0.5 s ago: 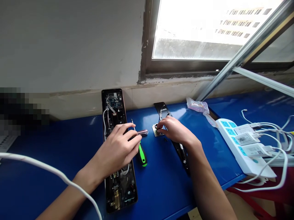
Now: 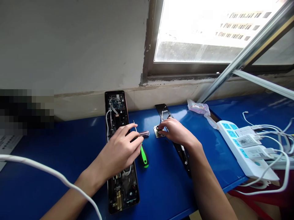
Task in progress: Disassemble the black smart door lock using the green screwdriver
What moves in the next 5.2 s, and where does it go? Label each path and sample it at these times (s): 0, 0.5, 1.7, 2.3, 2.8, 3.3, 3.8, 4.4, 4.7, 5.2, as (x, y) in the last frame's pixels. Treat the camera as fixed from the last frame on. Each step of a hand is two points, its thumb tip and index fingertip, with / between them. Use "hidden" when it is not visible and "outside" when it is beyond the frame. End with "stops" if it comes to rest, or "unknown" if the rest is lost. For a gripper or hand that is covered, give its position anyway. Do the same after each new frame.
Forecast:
green and black screwdriver: (142, 151) (142, 151) (148, 121) (114, 131) (96, 152) (96, 152) (87, 159) (91, 158) (105, 149) (103, 151)
small black ring part: (159, 128) (159, 128) (144, 137) (144, 137) (144, 137) (144, 137) (144, 137) (144, 137) hidden hidden
left hand: (141, 144)/(143, 142) (138, 142)/(143, 139) (103, 141)/(103, 127) (107, 141)/(108, 128) (112, 145)/(109, 128) stops
right hand: (157, 132)/(157, 127) (156, 130)/(157, 126) (147, 128)/(149, 119) (116, 133)/(108, 109) (103, 152)/(81, 140) (89, 153)/(81, 139) (93, 159)/(67, 149) (101, 160)/(67, 152) (107, 152)/(102, 149) (106, 151)/(91, 147)

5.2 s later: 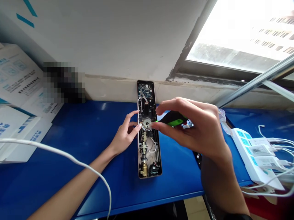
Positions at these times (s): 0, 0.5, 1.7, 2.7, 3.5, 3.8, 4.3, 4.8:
green and black screwdriver: (163, 122) (162, 122) (156, 119) (159, 114) (160, 115) (160, 115) (161, 115) (178, 106)
left hand: (141, 126)/(139, 112) (141, 126)/(139, 112) (140, 126)/(139, 112) (141, 125)/(139, 112) (141, 125)/(139, 112) (141, 125)/(139, 112) (140, 124)/(139, 112) (143, 133)/(147, 125)
right hand: (160, 123)/(157, 116) (158, 125)/(156, 114) (153, 122)/(148, 102) (156, 118)/(151, 96) (161, 121)/(152, 95) (159, 119)/(154, 96) (164, 119)/(155, 94) (178, 110)/(185, 79)

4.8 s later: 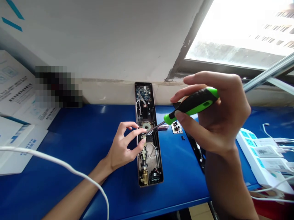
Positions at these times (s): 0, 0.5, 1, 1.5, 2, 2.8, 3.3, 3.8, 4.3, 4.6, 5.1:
green and black screwdriver: (178, 114) (195, 108) (223, 128) (235, 130) (235, 130) (187, 125) (154, 134) (151, 132) (147, 147) (150, 137) (146, 133)
tiny dark screw: (147, 134) (146, 134) (174, 126) (178, 131) (182, 135) hidden hidden hidden hidden hidden hidden
left hand: (142, 138)/(146, 130) (141, 137)/(146, 134) (172, 129)/(170, 130) (178, 134)/(176, 138) (176, 136)/(181, 136) (134, 139)/(138, 129) (135, 143)/(140, 133) (136, 142)/(140, 132) stops
right hand: (179, 116)/(185, 85) (196, 106)/(206, 81) (221, 129)/(210, 111) (232, 132)/(220, 117) (231, 132)/(219, 117) (189, 128)/(191, 113) (156, 138)/(146, 124) (143, 138)/(150, 131) (152, 149)/(133, 141) (146, 138)/(146, 134) (144, 134)/(130, 121)

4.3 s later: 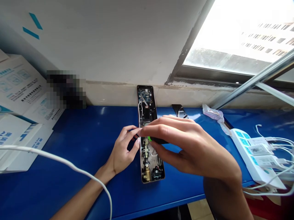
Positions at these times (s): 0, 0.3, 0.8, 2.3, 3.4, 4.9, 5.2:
green and black screwdriver: (153, 139) (154, 131) (152, 128) (153, 126) (150, 127) (160, 124) (184, 118)
left hand: (139, 139)/(142, 129) (138, 140)/(143, 130) (138, 139)/(142, 130) (138, 139)/(142, 130) (138, 139)/(143, 130) (140, 140)/(142, 140) (140, 139)/(143, 138)
right hand: (157, 142)/(141, 134) (151, 133)/(151, 129) (150, 130)/(138, 117) (149, 129)/(137, 117) (150, 131)/(135, 119) (161, 131)/(166, 113) (183, 123)/(195, 103)

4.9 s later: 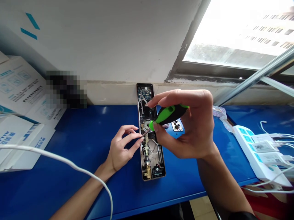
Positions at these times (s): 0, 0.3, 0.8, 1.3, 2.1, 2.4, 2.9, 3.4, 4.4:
green and black screwdriver: (158, 121) (182, 115) (216, 116) (213, 115) (200, 118) (187, 119) (176, 121) stops
left hand: (140, 138)/(142, 138) (140, 137)/(143, 136) (176, 130)/(172, 134) (177, 130)/(176, 132) (139, 134)/(144, 124) (141, 137)/(144, 124) (143, 136)/(144, 124) stops
right hand: (159, 128)/(163, 109) (182, 120)/(193, 99) (212, 121)/(209, 106) (210, 118)/(212, 109) (200, 122)/(203, 111) (187, 122)/(190, 114) (177, 122)/(178, 118) (178, 121)/(178, 118) (174, 123)/(175, 117)

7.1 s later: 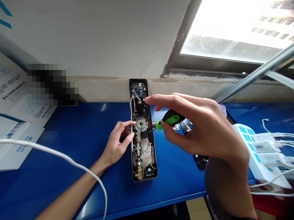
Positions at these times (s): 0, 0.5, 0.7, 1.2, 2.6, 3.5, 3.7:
right hand: (166, 122)/(147, 100) (167, 119)/(146, 99) (160, 121)/(147, 98) (162, 121)/(146, 100) (162, 117)/(145, 99) (158, 122)/(143, 103) (160, 118)/(145, 103)

